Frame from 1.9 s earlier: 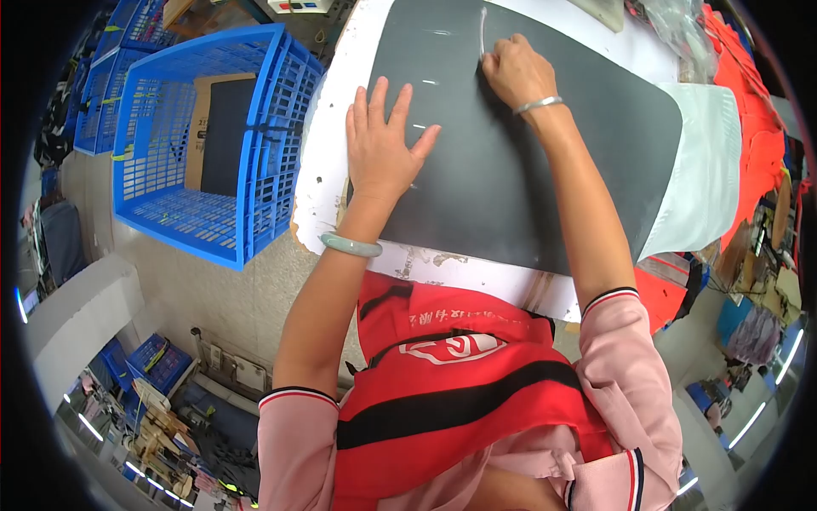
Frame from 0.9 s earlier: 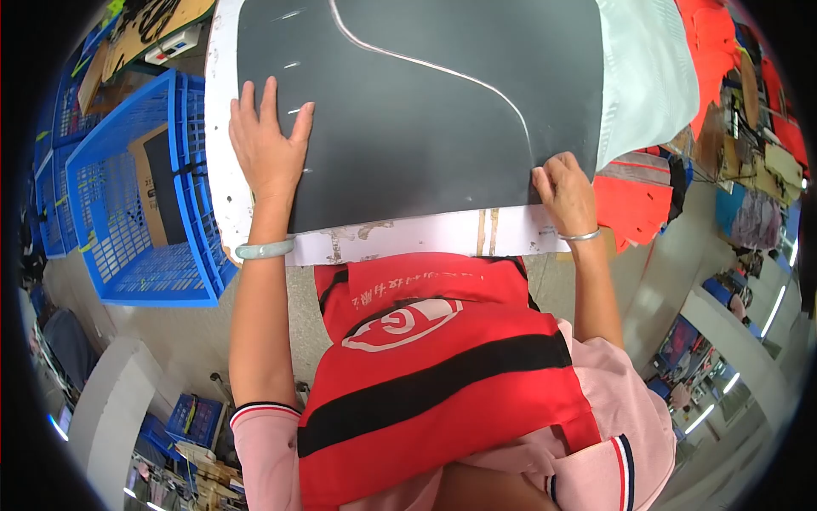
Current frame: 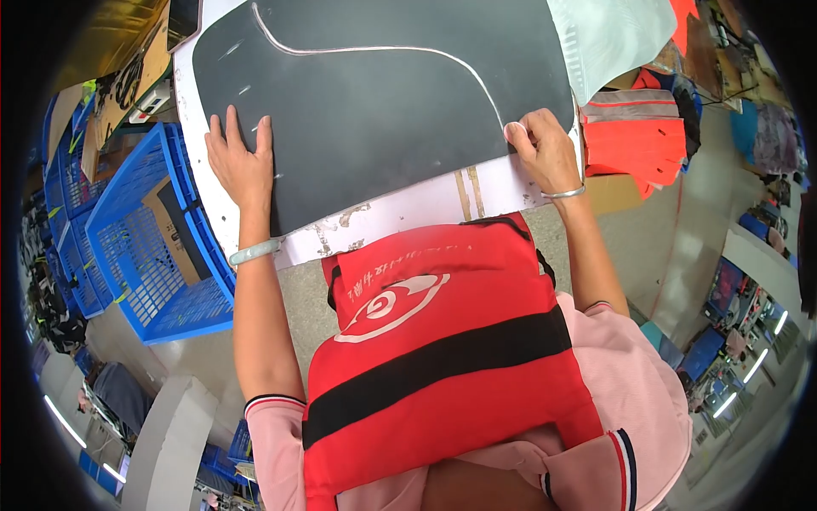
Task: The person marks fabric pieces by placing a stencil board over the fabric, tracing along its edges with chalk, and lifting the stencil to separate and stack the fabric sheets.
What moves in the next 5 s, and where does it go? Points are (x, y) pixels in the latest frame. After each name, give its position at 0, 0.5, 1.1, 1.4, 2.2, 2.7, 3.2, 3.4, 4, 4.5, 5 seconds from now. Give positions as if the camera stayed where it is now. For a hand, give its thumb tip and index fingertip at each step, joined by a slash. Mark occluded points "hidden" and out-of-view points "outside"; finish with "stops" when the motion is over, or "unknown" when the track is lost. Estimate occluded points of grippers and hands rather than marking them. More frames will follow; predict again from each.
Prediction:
dark grey stencil board: (377, 79) (377, 79) (368, 75) (355, 70) (408, 27) (404, 8) (362, 58) (365, 69) (377, 69) (385, 60) (380, 55)
round pink chalk: (513, 130) (513, 159) (512, 178) stops
pale green fabric sheet: hidden hidden hidden (414, 181) (315, 105) (350, 68) outside outside outside stops
right hand: (516, 128)/(525, 136) (521, 153)/(532, 161) (557, 119)/(580, 99) (552, 111)/(575, 90) (273, 203)/(269, 185) (285, 112)/(288, 107) outside outside (610, 43)/(599, 45) (576, 51)/(576, 59) (571, 55)/(572, 65)

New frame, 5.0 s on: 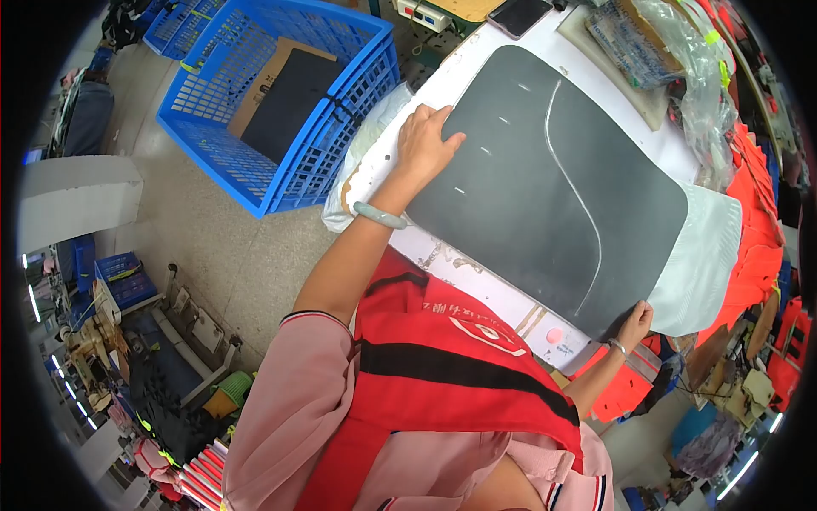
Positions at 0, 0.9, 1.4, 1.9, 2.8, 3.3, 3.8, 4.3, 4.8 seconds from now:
dark grey stencil board: (559, 192) (550, 206) (547, 200) (543, 203) (547, 198) stops
round pink chalk: (555, 336) (555, 336) (555, 336) (555, 336) (556, 335) (576, 289) (565, 85) (559, 83) (569, 179)
left hand: (461, 138)/(448, 109) (463, 134)/(451, 110) (459, 131)/(447, 107) (455, 127)/(444, 105) (479, 140)/(451, 108) stops
right hand: (643, 301)/(637, 305) (639, 298)/(634, 302) (637, 299)/(635, 301) (635, 299)/(631, 301) (560, 342)/(570, 337) (581, 284)/(580, 292) (570, 79)/(572, 86) (559, 84)/(572, 88) (575, 177)/(580, 179)

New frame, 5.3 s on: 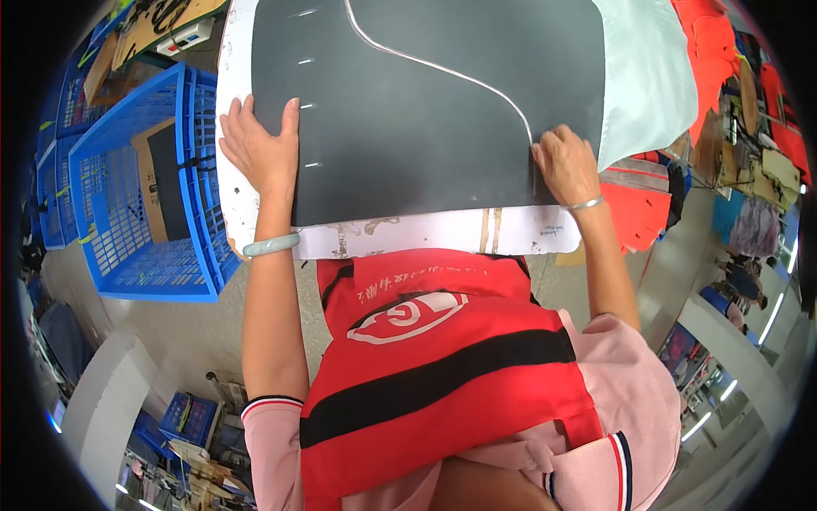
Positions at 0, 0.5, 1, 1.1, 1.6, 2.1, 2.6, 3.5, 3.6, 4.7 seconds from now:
round pink chalk: (535, 149) (539, 189) (534, 192) (538, 151) (510, 82) (605, 161) (603, 158) (502, 84) (502, 84) (539, 155)
right hand: (537, 145)/(548, 149) (548, 187)/(555, 195) (546, 190)/(546, 199) (548, 155)/(547, 163) (521, 87)/(525, 91) (611, 164)/(605, 163) (610, 161)/(605, 159) (510, 85)/(512, 93) (509, 85)/(512, 93) (548, 155)/(551, 166)

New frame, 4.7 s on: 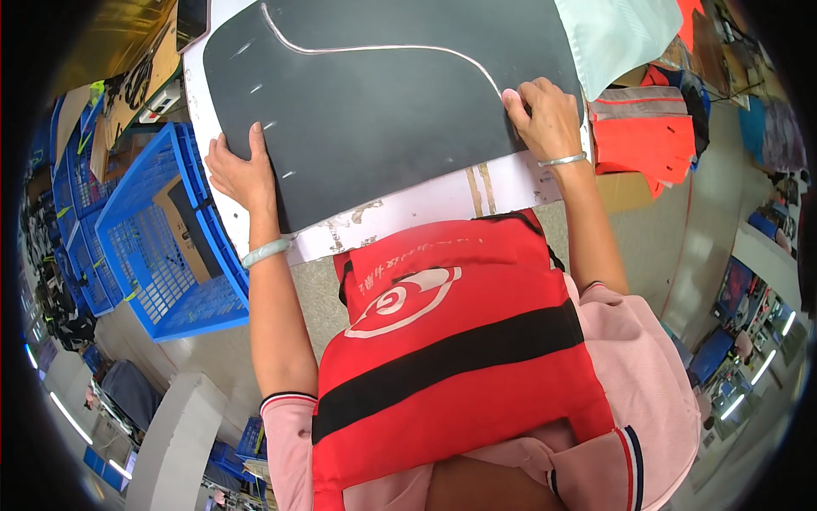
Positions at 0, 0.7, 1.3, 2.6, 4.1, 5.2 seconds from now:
dark grey stencil board: (383, 79) (383, 79) (371, 67) outside (381, 92) (380, 69)
round pink chalk: (508, 97) (516, 182) stops
pale green fabric sheet: hidden hidden (462, 159) (360, 119) outside (620, 55)
left hand: (259, 126)/(221, 136) (252, 132)/(222, 135) (207, 143)/(198, 137) unknown
right hand: (511, 93)/(522, 104) (558, 142)/(574, 139) (562, 93)/(577, 73) (314, 138)/(317, 121) outside/(680, 3) (576, 51)/(582, 71)

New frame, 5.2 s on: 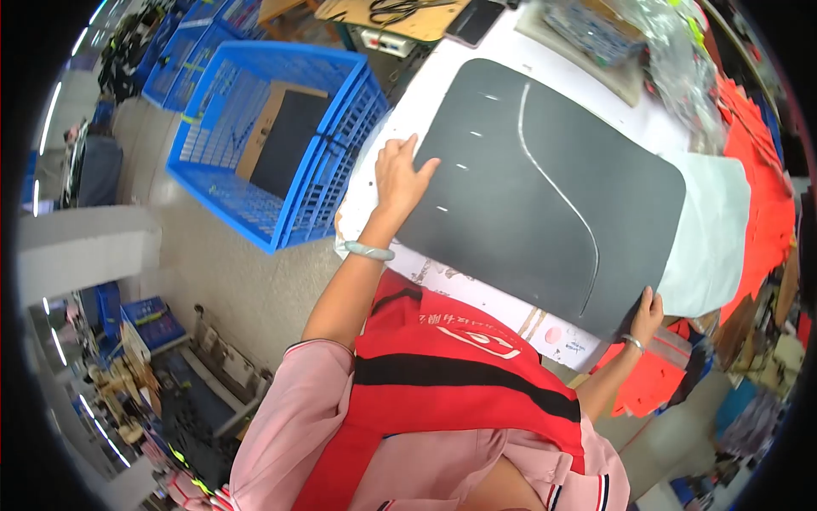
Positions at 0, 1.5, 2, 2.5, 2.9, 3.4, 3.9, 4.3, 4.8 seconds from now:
round pink chalk: (554, 336) (554, 336) (554, 336) (554, 336) (554, 336) (555, 335) (577, 318) (586, 264) (557, 157)
left hand: (434, 163)/(414, 137) (432, 144)/(419, 128) (430, 138)/(418, 125) (439, 141)/(418, 129) (443, 142)/(419, 130) stops
right hand: (651, 286)/(644, 299) (643, 279)/(641, 288) (642, 279)/(640, 288) (641, 281)/(638, 290) (642, 283)/(640, 292) (558, 340)/(570, 338) (584, 319)/(585, 309) (596, 272)/(586, 254) (559, 151)/(564, 169)

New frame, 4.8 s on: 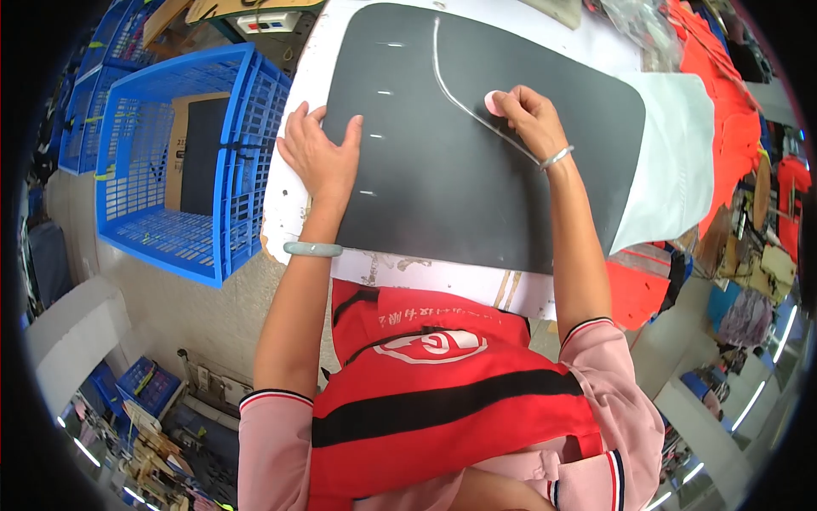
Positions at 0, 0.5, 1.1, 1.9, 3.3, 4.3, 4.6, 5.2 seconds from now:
round pink chalk: (495, 102) (448, 24) (442, 50) (556, 177) (616, 248) (600, 246) (595, 246) (566, 236)
right hand: (498, 95)/(508, 115) (447, 20)/(462, 36) (445, 42)/(456, 50) (560, 176)/(569, 178) (620, 254)/(616, 245) (606, 250)/(599, 255) (602, 249)/(600, 256) (576, 240)/(575, 249)

